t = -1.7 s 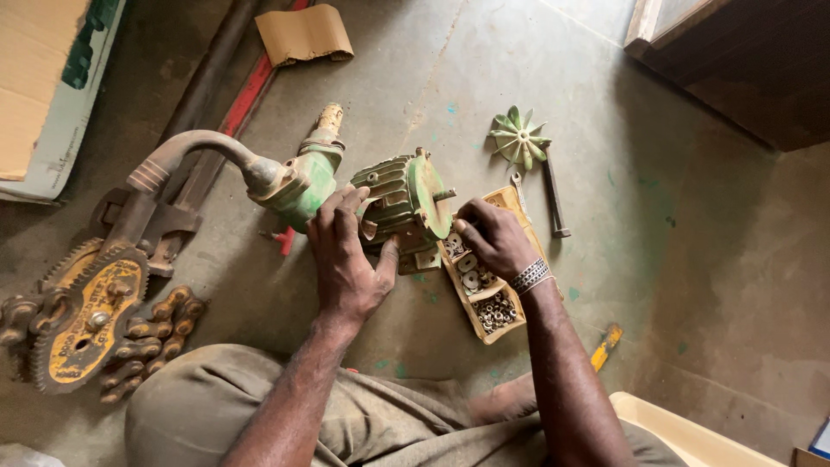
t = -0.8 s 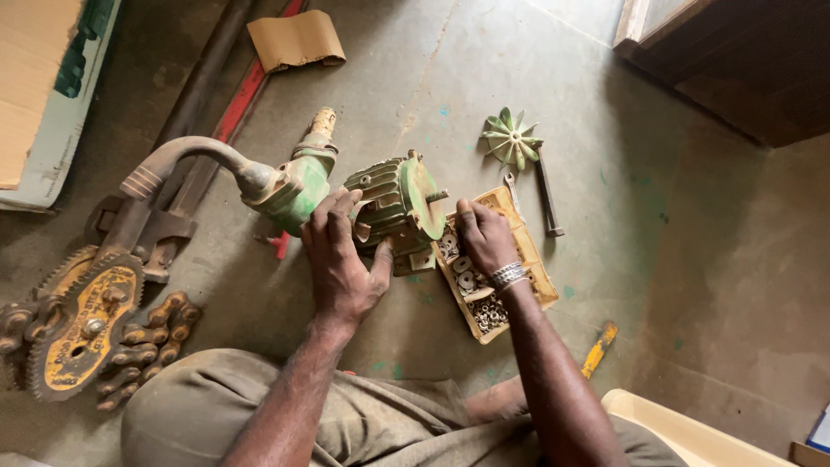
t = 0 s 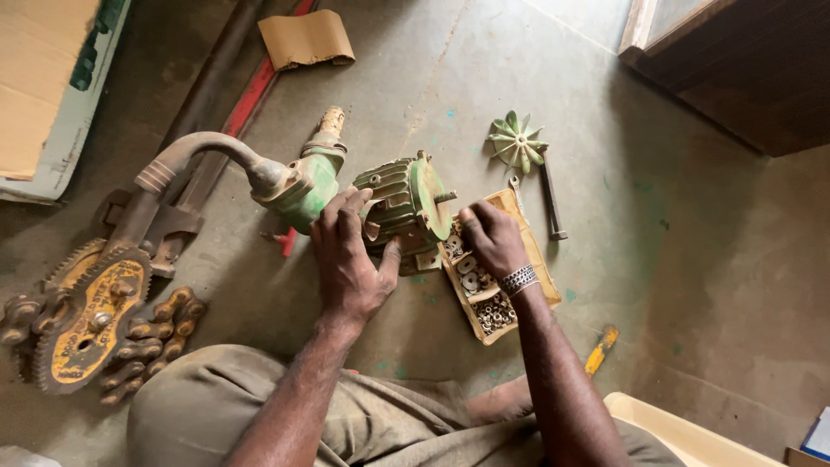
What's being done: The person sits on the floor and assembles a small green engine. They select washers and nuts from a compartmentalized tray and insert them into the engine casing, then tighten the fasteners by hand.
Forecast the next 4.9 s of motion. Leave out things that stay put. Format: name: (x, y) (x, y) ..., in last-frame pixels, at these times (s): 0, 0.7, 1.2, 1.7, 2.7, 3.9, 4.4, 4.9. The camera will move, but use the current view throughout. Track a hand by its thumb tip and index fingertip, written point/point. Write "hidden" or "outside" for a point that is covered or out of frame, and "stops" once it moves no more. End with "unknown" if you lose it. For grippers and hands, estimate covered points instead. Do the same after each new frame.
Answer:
compartment tray of nuts and washers: (497, 269) (497, 269) (497, 269) (497, 269) (528, 288) (563, 282) stops
left hand: (395, 242)/(366, 188) (396, 241)/(367, 192) (385, 242)/(367, 192) (388, 282)/(382, 258) (383, 267)/(380, 256) (377, 263)/(377, 251) (377, 262)/(376, 248) (372, 261)/(370, 248)
right hand: (464, 209)/(468, 225) (454, 207)/(454, 220) (474, 212)/(471, 223) (455, 214)/(451, 213) (497, 325)/(498, 299) (460, 284)/(466, 284) (464, 285)/(470, 288) (465, 290)/(467, 282)

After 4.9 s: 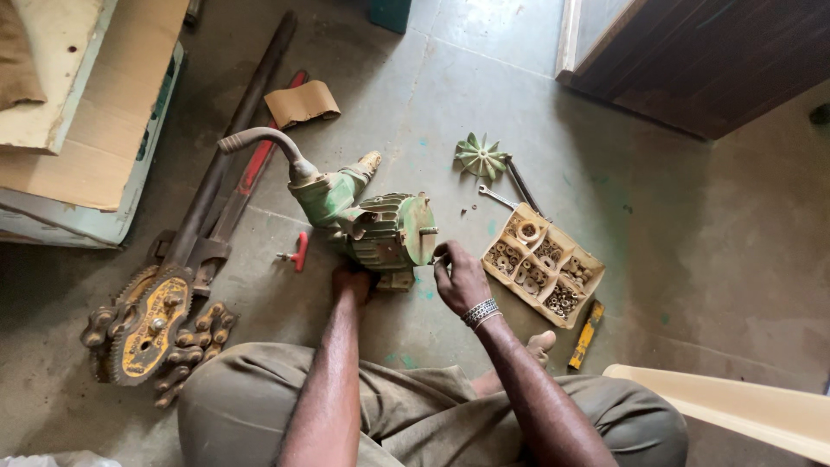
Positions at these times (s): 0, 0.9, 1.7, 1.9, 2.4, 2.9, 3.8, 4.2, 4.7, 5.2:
right hand: (439, 261)/(440, 256) (437, 260)/(440, 250) (433, 263)/(439, 261) (469, 250)/(471, 279) (455, 258)/(452, 258) (447, 246)/(445, 242) (436, 250)/(434, 241) (436, 245)/(434, 240) (432, 242)/(435, 248) (430, 234)/(434, 251)

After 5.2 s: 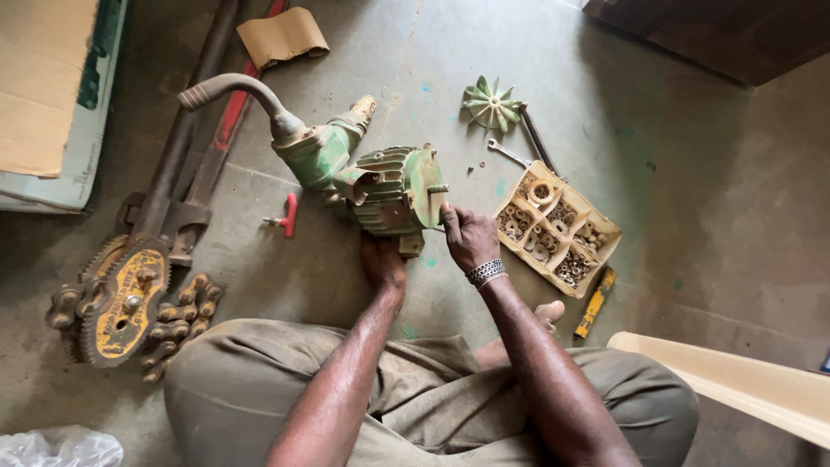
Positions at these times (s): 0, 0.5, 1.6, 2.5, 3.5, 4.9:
right hand: (445, 204)/(447, 223) (462, 208)/(461, 214) (449, 211)/(453, 228) (445, 217)/(450, 222) (443, 224)/(450, 224) (446, 226)/(455, 228)

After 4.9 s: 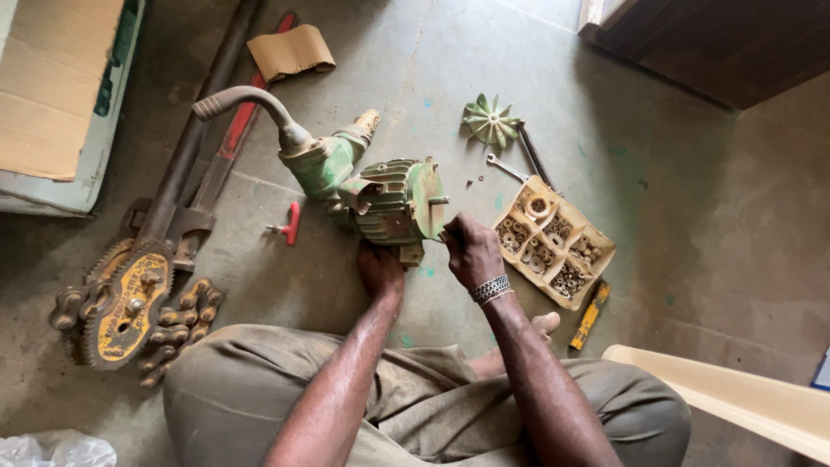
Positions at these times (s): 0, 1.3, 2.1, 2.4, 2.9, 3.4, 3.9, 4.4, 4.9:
small metal nut: hidden (445, 228) (447, 230) (448, 230) (449, 228) (443, 226) (447, 212) (451, 195) (435, 199)
left hand: (379, 240)/(374, 231) (377, 233)/(374, 219) (381, 237)/(380, 225) (381, 237)/(380, 226) (379, 235)/(378, 226) (379, 234)/(378, 226) (379, 233)/(379, 227) (382, 232)/(379, 221) (392, 227)/(385, 226)
right hand: (446, 231)/(455, 232) (450, 229)/(449, 221) (450, 230)/(449, 226) (451, 229)/(450, 225) (453, 227)/(453, 222) (446, 225)/(450, 220) (462, 240)/(461, 235) (455, 198)/(455, 197) (420, 194)/(428, 202)

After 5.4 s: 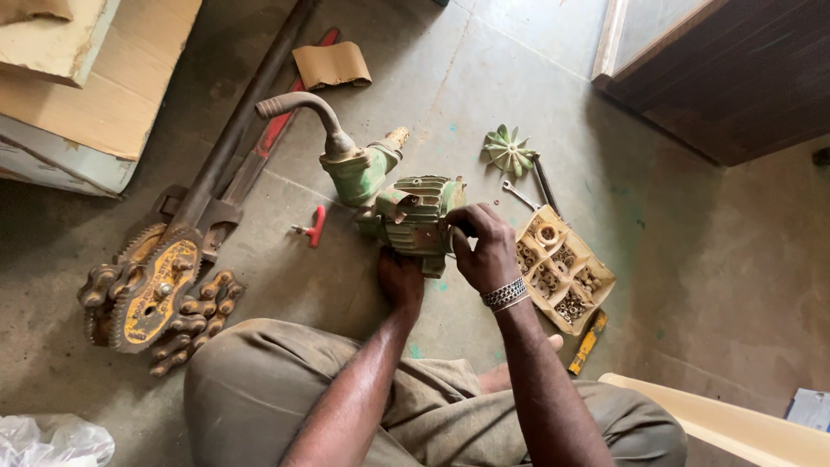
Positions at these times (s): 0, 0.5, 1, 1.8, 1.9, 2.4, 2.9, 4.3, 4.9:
small metal nut: (449, 221) (448, 223) (448, 223) (461, 236) (463, 238) (470, 244) (463, 245) (464, 248) hidden
right hand: (457, 227)/(452, 219) (450, 218)/(454, 223) (452, 221)/(454, 219) (452, 218)/(453, 224) (455, 221)/(454, 219) (472, 248)/(471, 241) (467, 248)/(467, 242) (467, 247)/(471, 251) (476, 233)/(467, 259)

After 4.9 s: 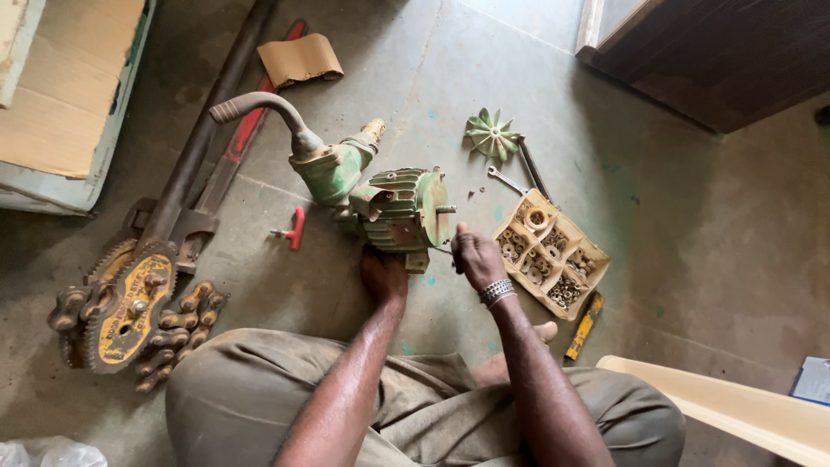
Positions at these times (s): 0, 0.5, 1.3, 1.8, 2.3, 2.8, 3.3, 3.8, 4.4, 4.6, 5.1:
small metal nut: hidden hidden hidden hidden hidden (446, 215) (426, 214) stops
right hand: (461, 225)/(454, 252) (451, 231)/(452, 246) (458, 234)/(457, 248) (454, 229)/(455, 249) (475, 264)/(463, 262) (452, 221)/(452, 215) (432, 218)/(432, 209) (431, 219)/(435, 214) (429, 214)/(438, 220) (432, 220)/(436, 218) (434, 218)/(429, 210)

